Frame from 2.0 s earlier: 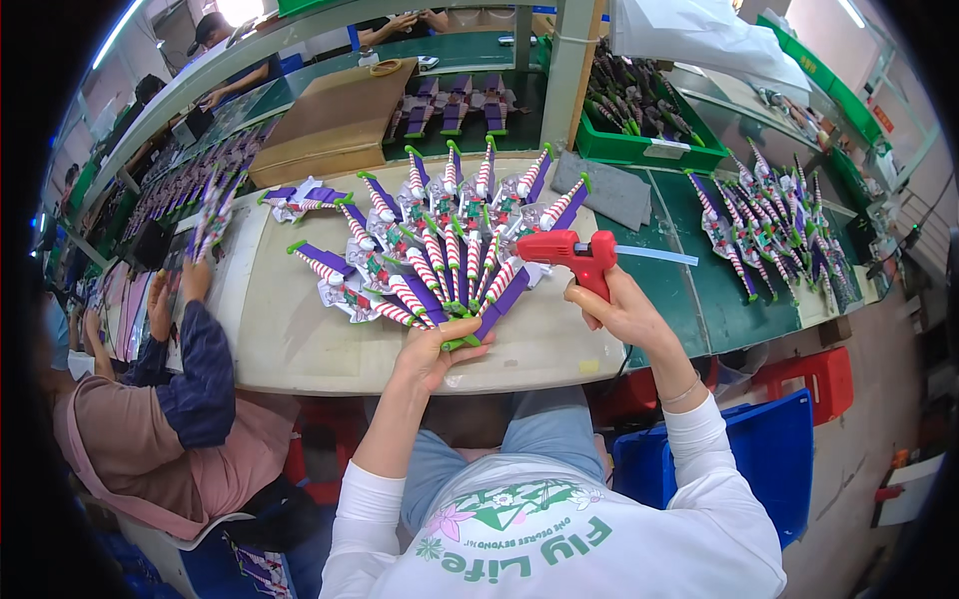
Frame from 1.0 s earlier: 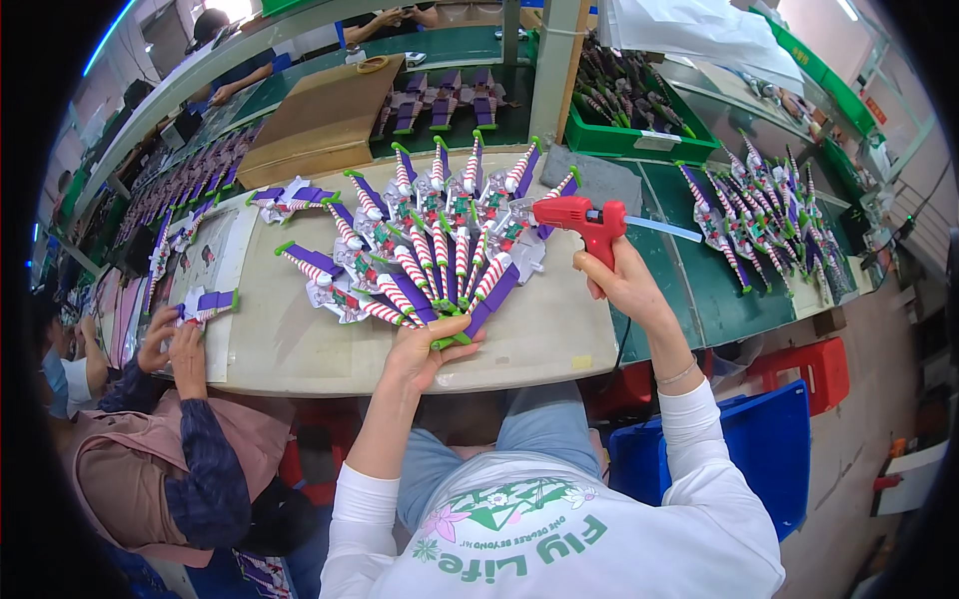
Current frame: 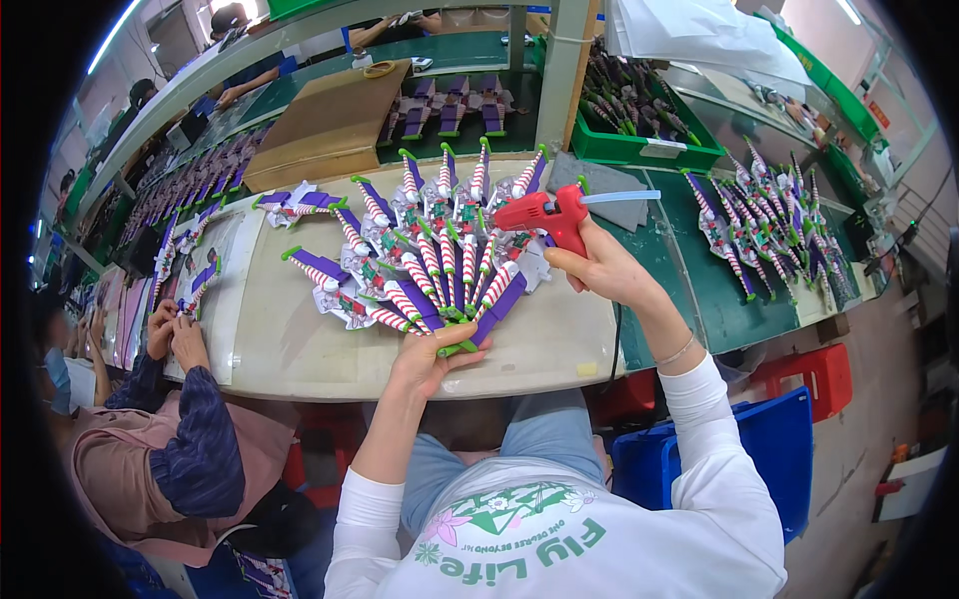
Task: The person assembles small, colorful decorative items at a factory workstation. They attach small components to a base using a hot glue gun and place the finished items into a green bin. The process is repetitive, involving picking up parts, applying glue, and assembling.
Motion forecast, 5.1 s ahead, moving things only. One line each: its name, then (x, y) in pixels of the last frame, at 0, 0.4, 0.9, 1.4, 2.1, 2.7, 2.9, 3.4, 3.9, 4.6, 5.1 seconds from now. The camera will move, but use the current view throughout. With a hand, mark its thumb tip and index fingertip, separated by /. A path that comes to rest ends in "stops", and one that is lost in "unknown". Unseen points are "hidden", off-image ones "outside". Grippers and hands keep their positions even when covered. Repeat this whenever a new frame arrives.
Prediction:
red hot glue gun: (551, 216) (568, 188) (570, 183) (552, 191) (525, 202) (524, 175) (525, 174) (491, 188) (480, 191) (468, 162) (472, 160)
right hand: (548, 254)/(552, 235) (557, 225)/(563, 220) (558, 212)/(563, 214) (549, 226)/(560, 197) (524, 242)/(525, 224) (520, 211)/(528, 210) (516, 210)/(525, 204) (498, 231)/(503, 209) (487, 234)/(491, 202) (472, 200)/(486, 192) (462, 196)/(474, 183)

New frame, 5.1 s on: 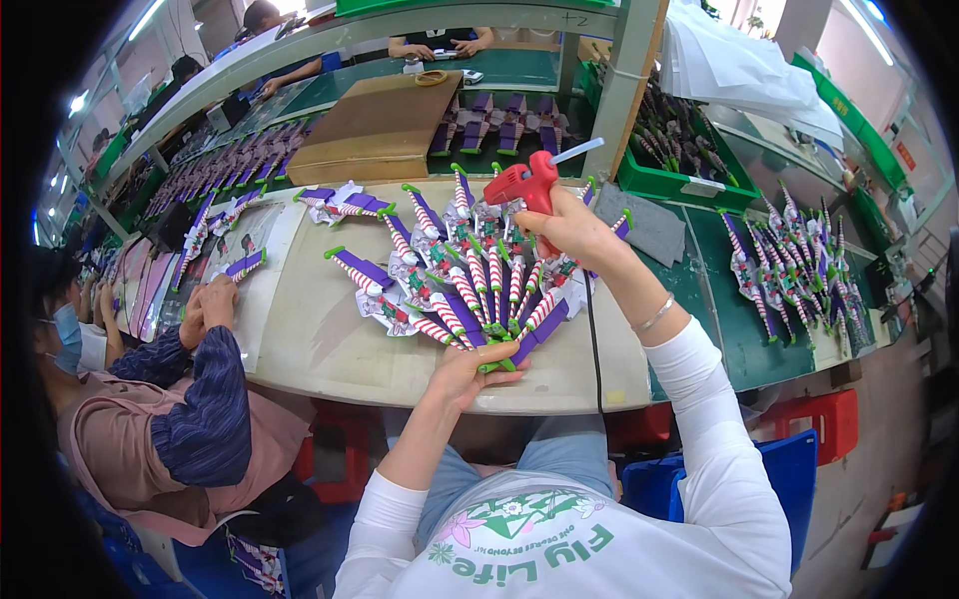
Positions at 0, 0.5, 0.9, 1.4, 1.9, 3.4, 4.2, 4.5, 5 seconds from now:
red hot glue gun: (527, 184) (496, 214) (495, 184) (490, 182) (492, 213) (451, 211) (448, 265) (443, 266) (418, 243)
fanned bunch of purple and white toy wings: (482, 259) (481, 260) (479, 260) (478, 261) (478, 261) (478, 270) (485, 284) (485, 284) (476, 272)
right hand: (516, 219)/(526, 207) (507, 253)/(516, 237) (495, 224)/(504, 212) (488, 219)/(500, 210) (496, 251)/(508, 234) (458, 247)/(469, 233) (479, 302)/(482, 270) (473, 297)/(490, 279) (438, 272)/(452, 259)

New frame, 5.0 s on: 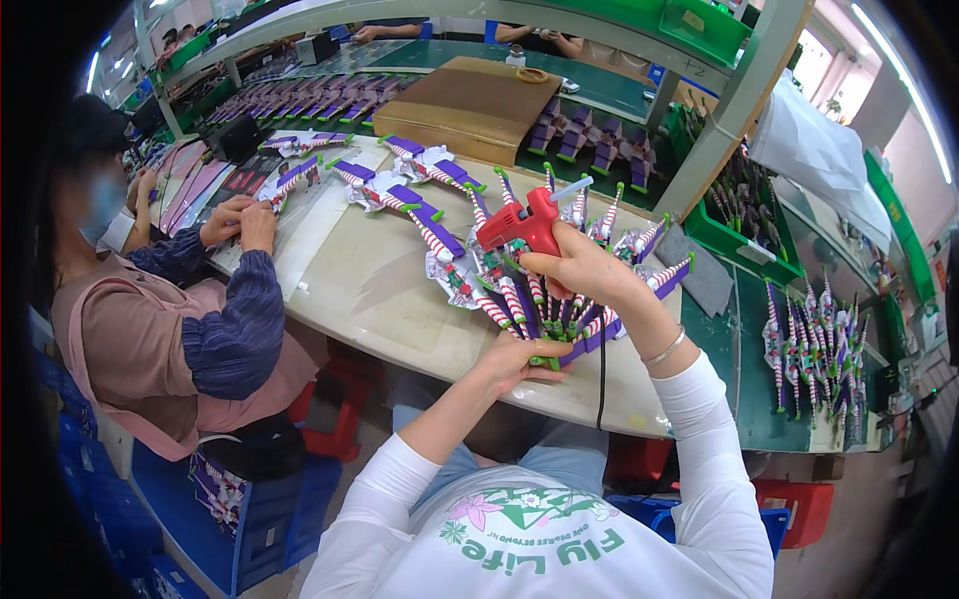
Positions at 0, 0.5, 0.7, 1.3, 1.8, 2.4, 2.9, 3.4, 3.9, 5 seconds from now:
red hot glue gun: (524, 223) (505, 234) (514, 242) (506, 269) (470, 240) (472, 242) (563, 242) (713, 294) stops
fanned bunch of purple and white toy wings: (545, 270) (548, 258) (546, 266) (548, 262) (548, 261) (548, 264) (550, 259) (575, 262) (556, 261) (780, 300)
left hand: (564, 348)/(566, 336) (565, 348)/(564, 331) (567, 346)/(567, 331) (570, 344)/(567, 331) (568, 343)/(566, 329) (566, 341)/(564, 327) (543, 332)/(550, 326) (557, 333)/(563, 331) (558, 348)/(561, 336) (751, 387)/(755, 372)
right hand: (522, 257)/(534, 249) (517, 263)/(530, 239) (524, 283)/(536, 261) (518, 308)/(542, 293) (479, 276)/(499, 267) (474, 276)/(491, 260) (566, 251)/(540, 279) (715, 303)/(706, 300) (588, 300)/(597, 315) (764, 347)/(797, 353)

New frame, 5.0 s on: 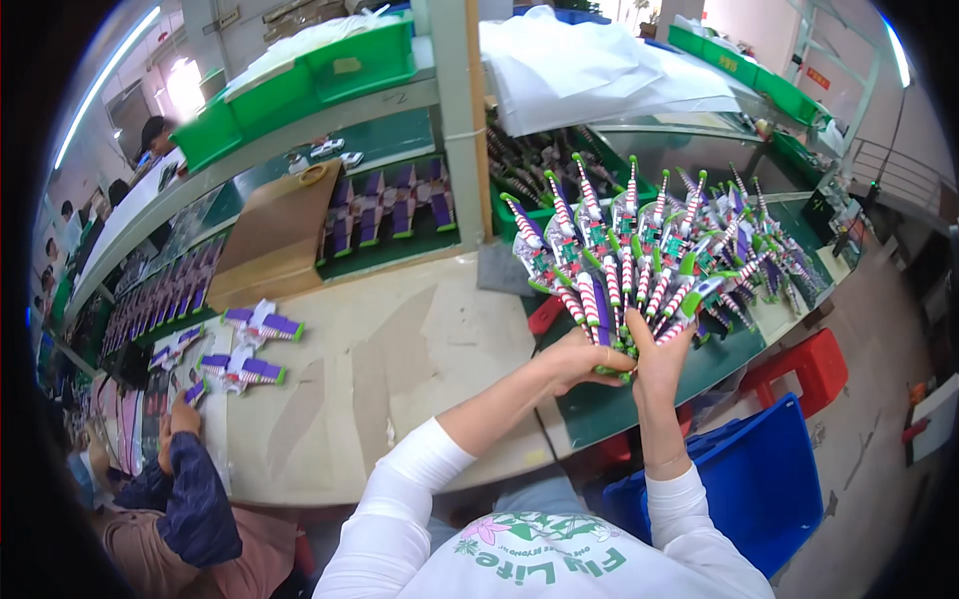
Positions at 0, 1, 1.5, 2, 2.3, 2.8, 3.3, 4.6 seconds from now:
fanned bunch of purple and white toy wings: (617, 258) (567, 175) (563, 175) stops
left hand: (630, 365)/(633, 341) (569, 197)/(567, 202) (539, 204)/(522, 206) (384, 254)/(367, 248) (365, 250)/(334, 243) (357, 234)/(337, 247) (334, 240)/(313, 243) (349, 277)/(339, 247)
right hand: (625, 315)/(674, 290) (606, 198)/(617, 188) (612, 172)/(643, 163) (425, 269)/(434, 231) (440, 222)/(471, 202) (416, 214)/(430, 214) (392, 212)/(393, 217) (393, 279)/(404, 249)

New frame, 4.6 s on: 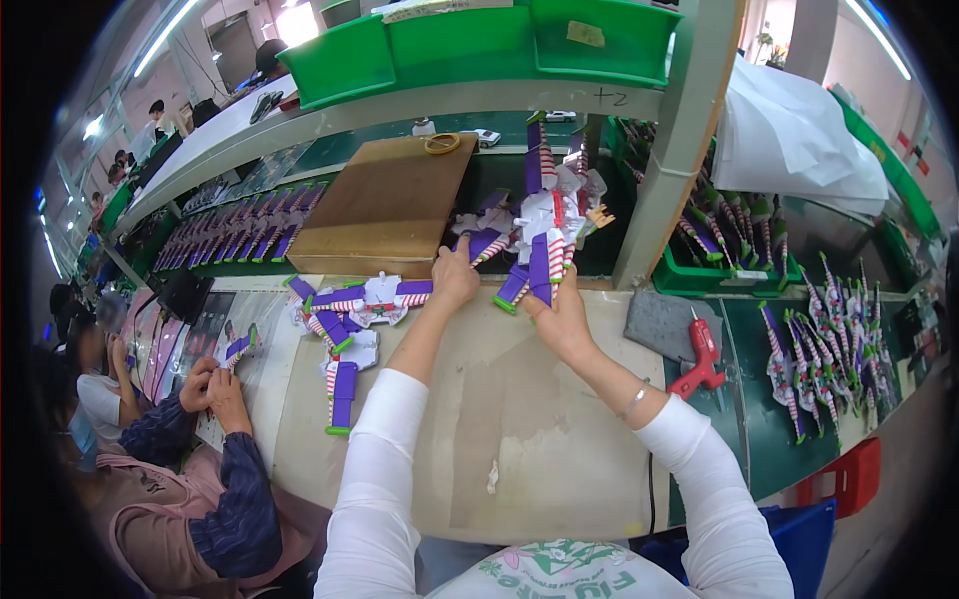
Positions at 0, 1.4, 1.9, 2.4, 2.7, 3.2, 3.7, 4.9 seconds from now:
purple and white toy wing: hidden (514, 408) (409, 454) (440, 462) (444, 462) (445, 466) (439, 463) (436, 471)
purple and white toy wing: hidden (501, 388) (527, 415) stops
left hand: (467, 273)/(461, 235) (474, 439)/(450, 378) (385, 490)/(360, 438) (375, 477)/(351, 455) (399, 466)/(372, 437) (438, 487)/(423, 462) (458, 496)/(457, 503) (452, 513)/(442, 509)
right hand: (529, 298)/(548, 266) (511, 510)/(489, 495) (529, 466)/(515, 455) (510, 481)/(503, 448) (524, 467)/(504, 441) (524, 467)/(502, 440) (517, 469)/(497, 442) (456, 516)/(450, 487)

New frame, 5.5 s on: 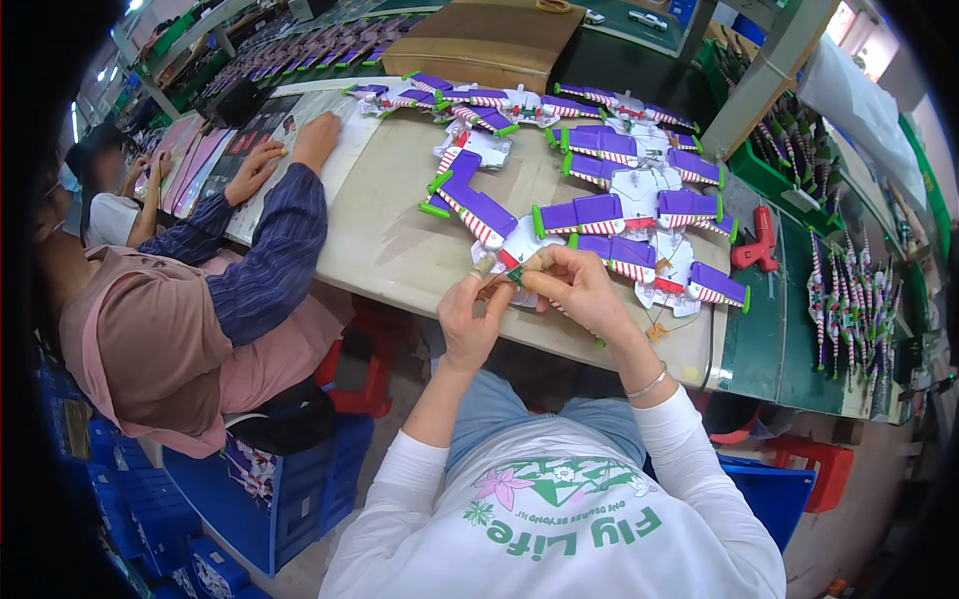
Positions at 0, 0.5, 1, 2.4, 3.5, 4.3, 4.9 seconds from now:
purple and white toy wing: (518, 255) (518, 251) (516, 248) (525, 251) (496, 262) (440, 271) (364, 173)
purple and white toy wing: (670, 271) (670, 271) (670, 271) (670, 271) (670, 271) (628, 293) (574, 236)
left hand: (509, 286)/(491, 270) (509, 288)/(485, 300) (505, 280)/(487, 296) (512, 262)/(488, 271) (472, 260)/(459, 273) (397, 257)/(374, 222) (319, 194)/(308, 188)
right hand: (524, 279)/(524, 277) (525, 275)/(529, 270) (521, 271)/(528, 272) (529, 284)/(530, 279) (583, 288)/(583, 252) (664, 341)/(657, 304) (619, 269)/(624, 233)

